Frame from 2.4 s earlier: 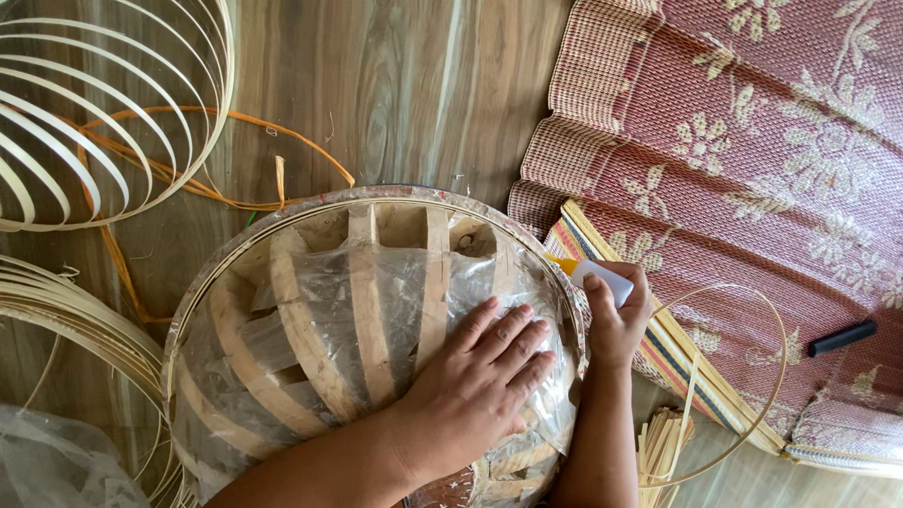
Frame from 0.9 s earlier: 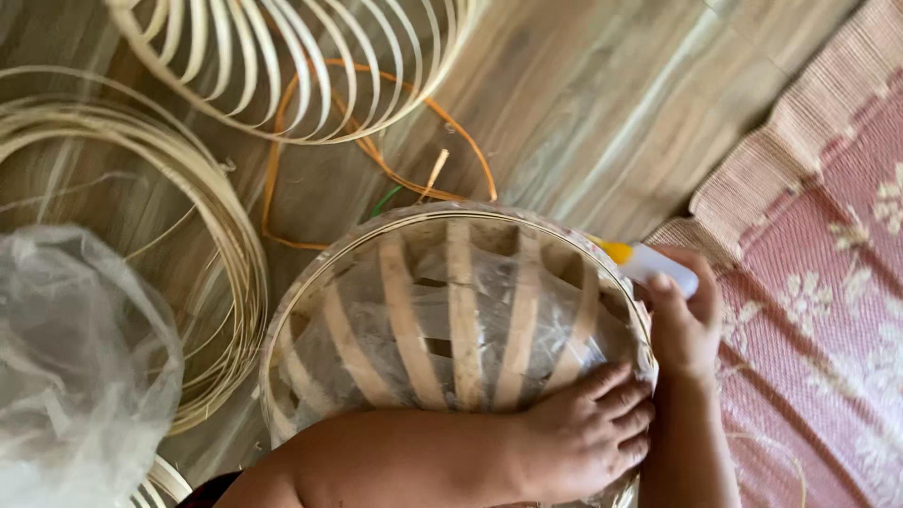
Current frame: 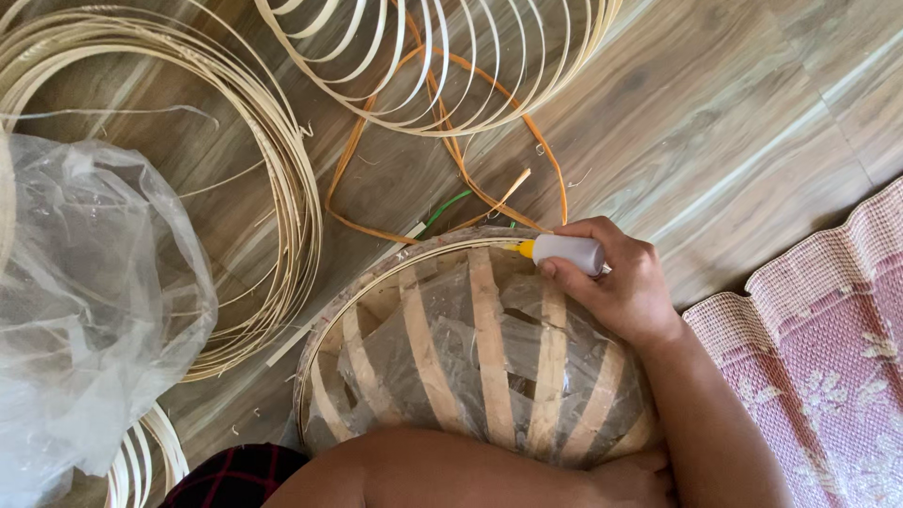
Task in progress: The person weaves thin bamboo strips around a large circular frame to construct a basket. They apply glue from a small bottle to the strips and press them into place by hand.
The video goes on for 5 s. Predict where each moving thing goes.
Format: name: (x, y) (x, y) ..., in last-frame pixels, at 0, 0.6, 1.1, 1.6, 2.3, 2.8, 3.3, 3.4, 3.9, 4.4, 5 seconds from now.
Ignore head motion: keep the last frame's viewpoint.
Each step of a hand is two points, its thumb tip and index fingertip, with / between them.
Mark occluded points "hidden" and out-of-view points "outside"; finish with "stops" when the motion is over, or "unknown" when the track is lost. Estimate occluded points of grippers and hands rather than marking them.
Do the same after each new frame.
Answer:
round plastic-covered wooden basket frame: (480, 381) (481, 373) (480, 372) (501, 391) (573, 356) (573, 338) (572, 314) (572, 334) (566, 341) (607, 354) (605, 373)
small glue bottle with yellow nozzle: (563, 253) (588, 247) (599, 246) (850, 416) outside outside outside stops
left hand: outside/(679, 490) (657, 504)/(659, 490) (665, 498)/(658, 487) outside/(717, 507) outside (417, 434)/(416, 385) (400, 348)/(409, 342) (399, 350)/(407, 343) (395, 446)/(405, 424) (347, 413)/(360, 393) (275, 408)/(277, 398)
right hand: (546, 268)/(561, 232) (564, 253)/(585, 220) (580, 254)/(596, 224) (861, 462)/(858, 424) outside outside outside outside outside outside outside/(575, 488)

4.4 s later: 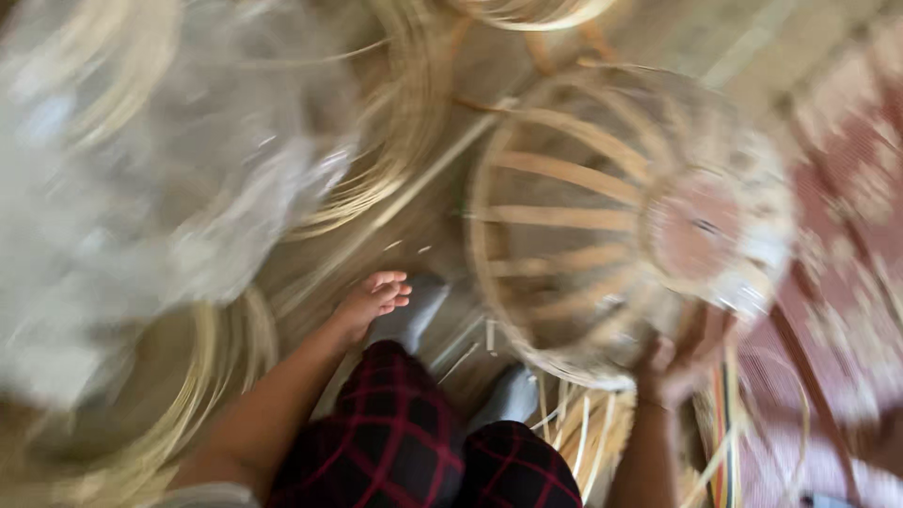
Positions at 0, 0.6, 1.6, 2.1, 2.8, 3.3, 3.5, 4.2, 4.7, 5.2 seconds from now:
round plastic-covered wooden basket frame: (631, 226) (627, 238) (617, 239) stops
small bamboo strip ring: hidden hidden hidden outside outside (707, 474) (679, 331) (738, 257) (761, 254) (731, 251)
left hand: (396, 283)/(405, 276) (309, 312)/(309, 308) (412, 300)/(417, 293) (439, 303)/(436, 301) (425, 321)/(423, 312) (512, 271)/(524, 256) (582, 324)/(607, 302) (678, 231)/(723, 196) (687, 310)/(711, 297) (672, 259)/(693, 179)
right hand: (663, 339)/(710, 304) (590, 303)/(633, 271) (535, 496)/(534, 473) outside outside (642, 505)/(646, 497) (634, 403)/(632, 389) (732, 319)/(762, 310) (777, 337)/(793, 309) (740, 297)/(755, 291)

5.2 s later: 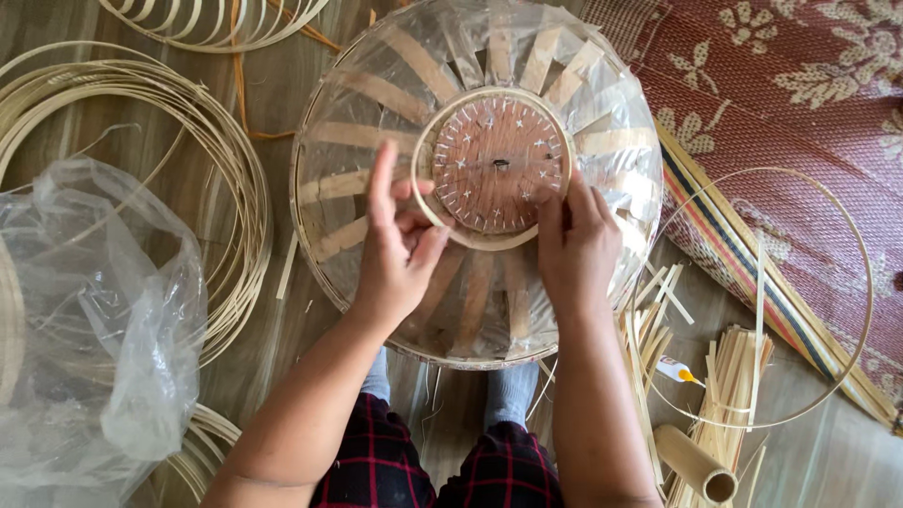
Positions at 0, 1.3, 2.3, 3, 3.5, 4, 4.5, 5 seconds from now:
left hand: (445, 224)/(387, 151) (470, 241)/(414, 152) (478, 263)/(426, 144) (477, 259)/(425, 140) (481, 249)/(422, 139) (479, 264)/(435, 135) (472, 258)/(449, 107) (477, 253)/(450, 92)
right hand: (549, 191)/(559, 173) (549, 166)/(558, 147) (555, 148)/(563, 143) (546, 151)/(552, 145) (549, 150)/(547, 132) (536, 135)/(541, 122) (537, 118)/(550, 134) (535, 118)/(548, 131)

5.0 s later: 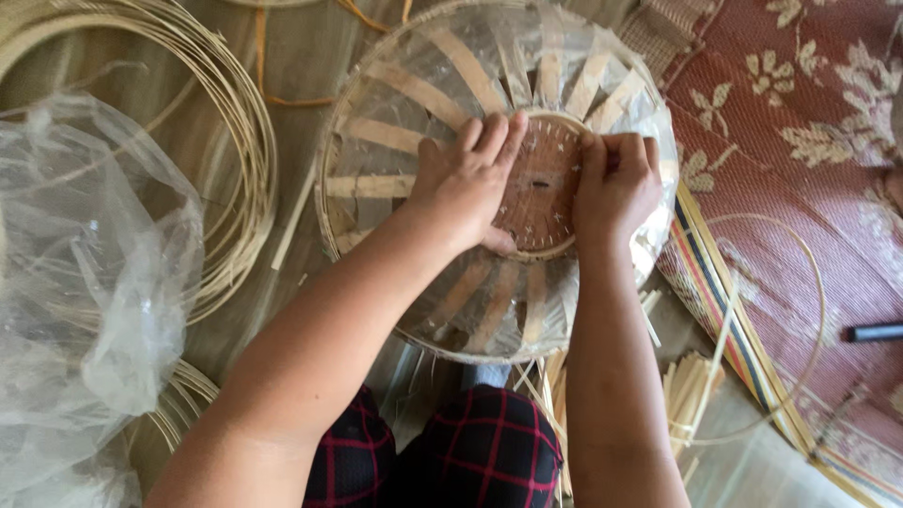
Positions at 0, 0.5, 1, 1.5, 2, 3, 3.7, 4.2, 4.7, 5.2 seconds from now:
round plastic-covered wooden basket frame: (497, 181) (497, 181) (497, 181) (497, 181) (497, 181) (497, 181) (497, 181) (497, 181) (497, 181) (521, 162)
small bamboo strip ring: (535, 185) (535, 181) (528, 179) (524, 164) (526, 171) (525, 169) (628, 193) (635, 171) (697, 318) (692, 348)
left hand: (508, 263)/(523, 100) (510, 261)/(506, 124) (504, 257)/(504, 116) (506, 247)/(499, 108) (504, 232)/(517, 98) (541, 103)/(536, 103) (555, 133)/(559, 102) (522, 79)/(539, 80) (514, 203)/(544, 140) (536, 227)/(562, 153)
right hand: (592, 141)/(600, 157) (591, 142)/(598, 151) (593, 145)/(595, 151) (592, 156)/(593, 143) (586, 140)/(589, 146) (587, 142)/(590, 148) (638, 164)/(643, 158) (669, 162)/(660, 159) (677, 266)/(666, 256) (688, 311)/(684, 306)

